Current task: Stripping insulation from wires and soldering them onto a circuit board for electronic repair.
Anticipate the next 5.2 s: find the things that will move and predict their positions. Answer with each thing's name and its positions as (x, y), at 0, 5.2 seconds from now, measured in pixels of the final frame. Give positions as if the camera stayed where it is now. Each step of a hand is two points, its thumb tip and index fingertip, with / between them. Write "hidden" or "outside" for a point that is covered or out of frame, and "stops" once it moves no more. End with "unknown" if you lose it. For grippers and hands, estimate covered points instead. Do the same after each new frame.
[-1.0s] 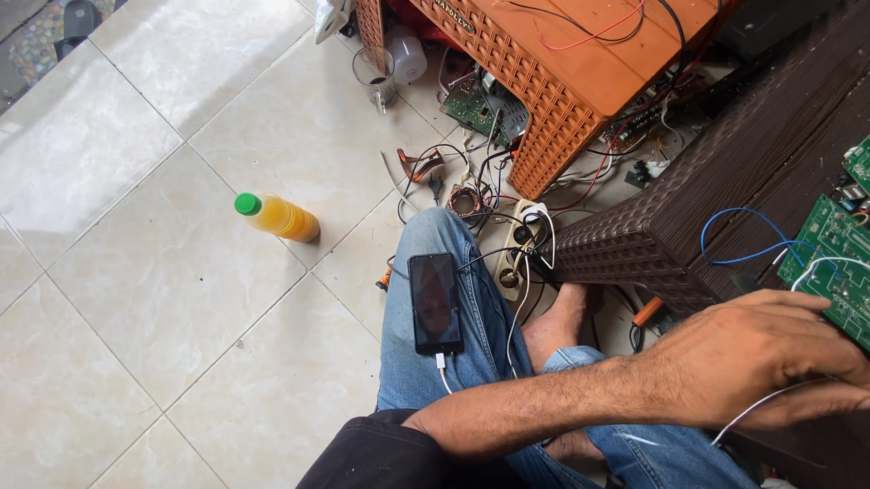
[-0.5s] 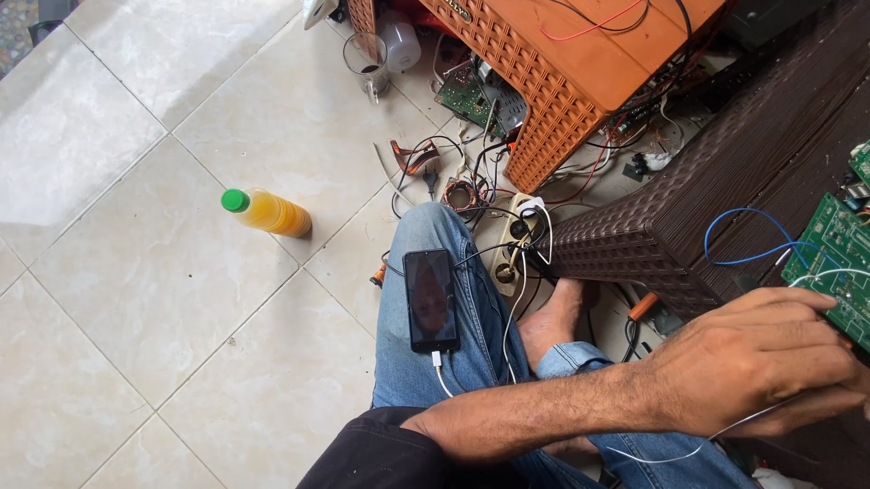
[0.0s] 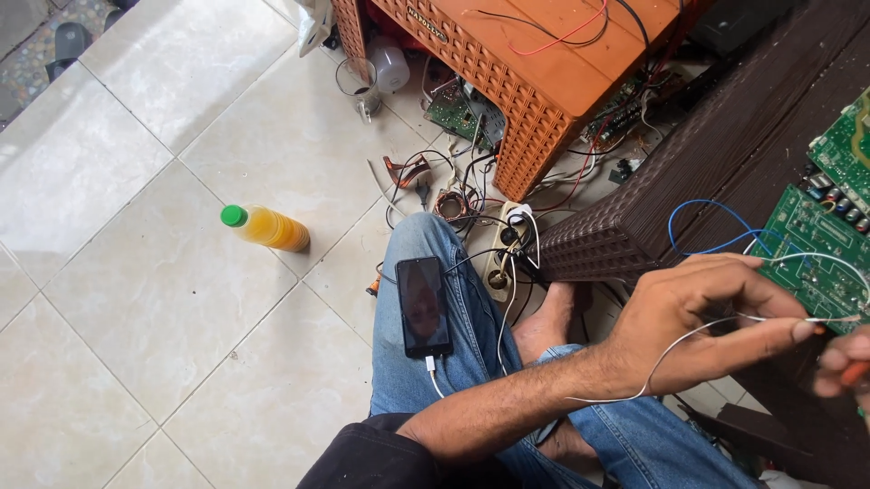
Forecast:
thin white wire: (670, 349) (681, 377)
left hand: (803, 336)/(797, 328) (825, 400)/(829, 381)

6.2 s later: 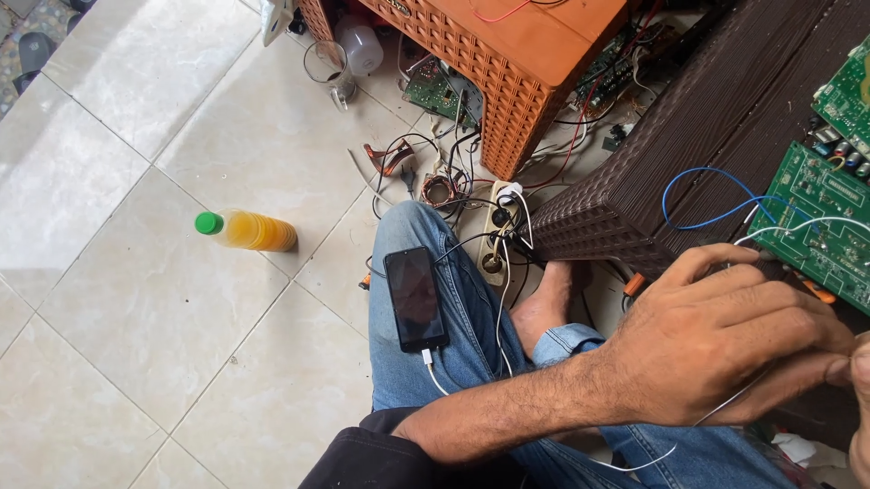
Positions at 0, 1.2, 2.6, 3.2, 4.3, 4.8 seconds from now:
thin white wire: (725, 403) (697, 371) (763, 395) (768, 395) (775, 419) (773, 420)
left hand: (831, 364)/(834, 339) (801, 344)/(803, 331) outside outside outside outside
right hand: (858, 353)/(831, 369) outside/(858, 371) (847, 376)/(841, 320) (825, 368)/(830, 329) (832, 364)/(839, 378) (819, 351)/outside

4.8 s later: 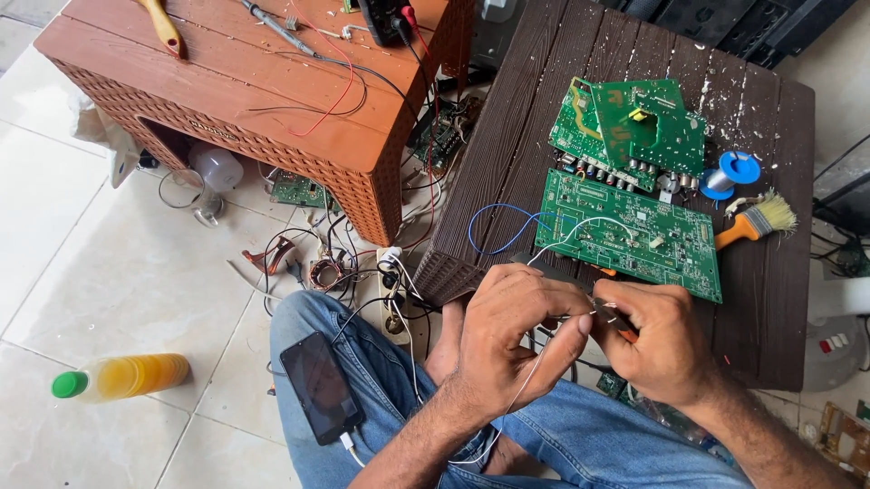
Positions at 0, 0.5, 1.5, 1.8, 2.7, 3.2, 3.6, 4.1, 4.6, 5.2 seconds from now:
thin white wire: (530, 375) (529, 376) (528, 372) (496, 373) (524, 362) (526, 355) (535, 356) (534, 353) (517, 351) (529, 365)
orange-handled cutting pliers: (623, 327) (620, 328) (629, 303) (597, 319) (629, 333) (620, 324) (612, 324) (598, 327) (672, 308) (681, 330)
left hand: (585, 315)/(587, 319) (593, 314)/(587, 319) (572, 308)/(580, 302) (550, 302)/(549, 311) (601, 306)/(594, 312) (601, 303)/(593, 313) (604, 303)/(594, 312) (589, 297)/(577, 308) (581, 302)/(574, 312) (595, 324)/(598, 316)
right hand: (587, 312)/(624, 336) (591, 313)/(622, 338) (598, 294)/(568, 315) (587, 307)/(604, 320) (590, 319)/(581, 298) (584, 315)/(576, 310) (605, 316)/(579, 306) (604, 319)/(578, 305) (623, 292)/(614, 285) (628, 314)/(622, 310)

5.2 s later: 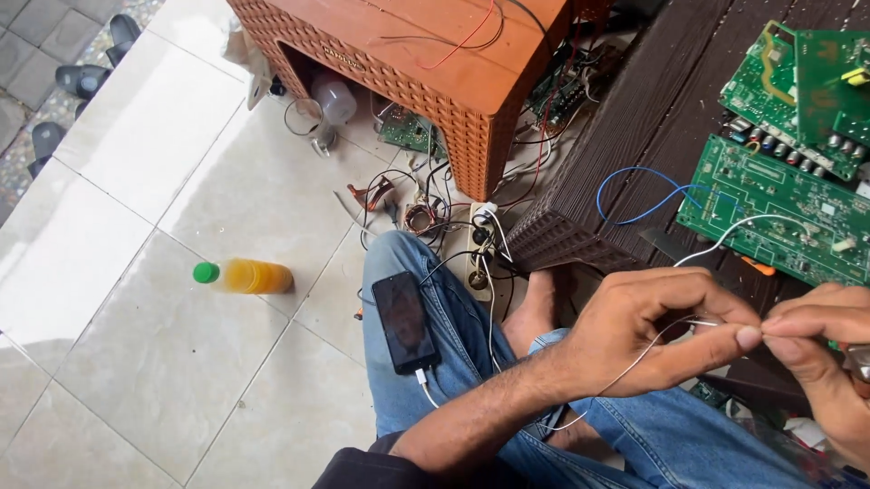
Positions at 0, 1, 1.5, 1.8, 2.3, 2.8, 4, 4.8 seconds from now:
thin white wire: (636, 361) (634, 352) (641, 347) (646, 344) (669, 348) (655, 335) (664, 346) (650, 341)
orange-handled cutting pliers: (858, 369) hidden hidden hidden (822, 309) outside (834, 342) outside
left hand: (751, 339)/(755, 329) (724, 322)/(731, 309) (733, 331)/(744, 316) (737, 325)/(743, 311) (737, 303)/(739, 297) (765, 302)/(758, 300) (772, 300)/(763, 299) (758, 290)/(751, 295)

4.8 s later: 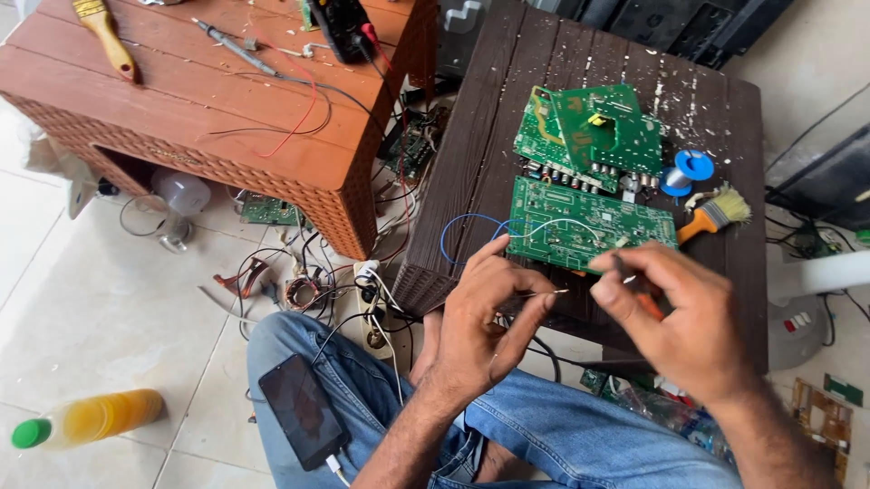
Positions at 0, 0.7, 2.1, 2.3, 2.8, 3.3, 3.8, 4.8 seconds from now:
thin white wire: (493, 359) (490, 356) (692, 266) (735, 289) (715, 356) (627, 335) hidden hidden
orange-handled cutting pliers: (643, 296) (711, 287) stops
green circuit board with blue and white wires: (593, 227) (593, 227) (593, 227) (593, 227) (595, 235) (594, 223) (655, 200) (625, 279)
left hand: (551, 294)/(550, 298) (546, 275)/(542, 280) (569, 148)/(558, 158) (594, 135)/(581, 148) (514, 167)/(509, 173) (503, 154)/(498, 162) (613, 136)/(603, 127) (557, 262)/(556, 252)
right hand: (604, 283)/(608, 263) (711, 245)/(724, 242) (783, 238)/(779, 220) (836, 233)/(836, 215) (669, 259)/(679, 278) (686, 250)/(690, 243) (815, 207)/(827, 190) (613, 63)/(602, 53)

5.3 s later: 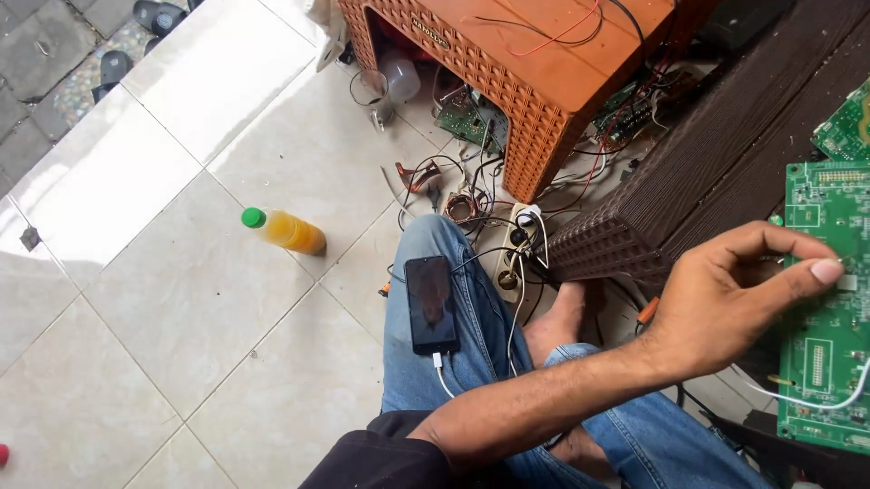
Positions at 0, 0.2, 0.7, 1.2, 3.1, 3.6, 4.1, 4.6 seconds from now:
green circuit board with blue and white wires: (866, 313) (851, 296) (816, 256) (824, 261) (801, 250) stops
left hand: (823, 273)/(824, 261) (787, 267)/(785, 261) (725, 262)/(718, 265) (777, 203)/(761, 205) (801, 217)/(799, 213) (853, 217)/(850, 206) (785, 249)/(781, 237) (729, 263)/(730, 267)

